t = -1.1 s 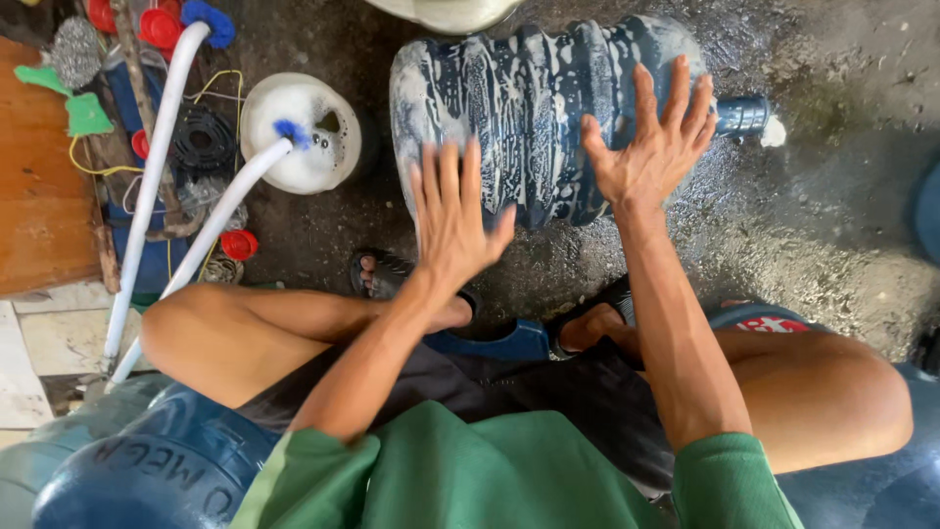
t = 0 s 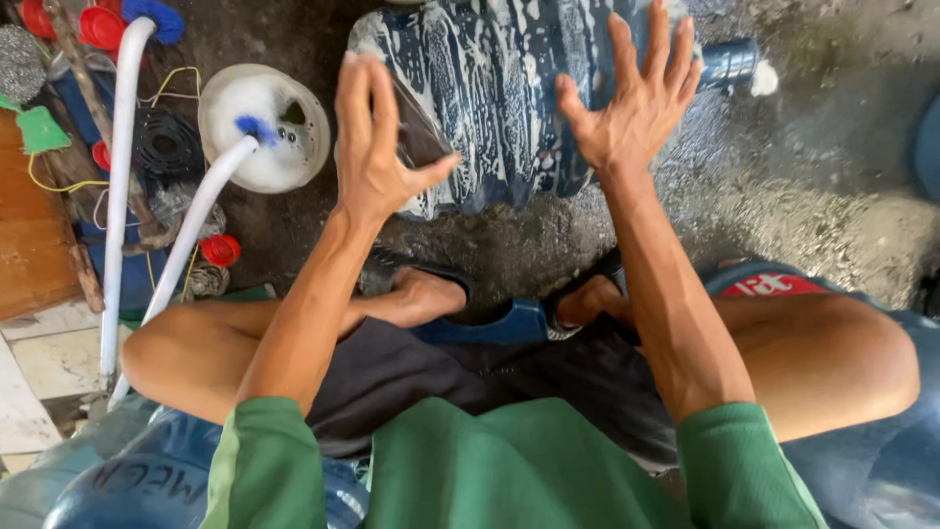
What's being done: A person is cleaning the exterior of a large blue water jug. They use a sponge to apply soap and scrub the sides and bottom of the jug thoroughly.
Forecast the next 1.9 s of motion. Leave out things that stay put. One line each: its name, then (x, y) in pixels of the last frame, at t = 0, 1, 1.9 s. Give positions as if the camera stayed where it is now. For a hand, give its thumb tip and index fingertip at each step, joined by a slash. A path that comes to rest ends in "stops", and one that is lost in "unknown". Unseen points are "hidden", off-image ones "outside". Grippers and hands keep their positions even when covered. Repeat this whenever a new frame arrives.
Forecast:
dark scouring sponge: (416, 135) (419, 43) hidden
left hand: (464, 149)/(382, 73) (450, 74)/outside (474, 253)/(514, 198)

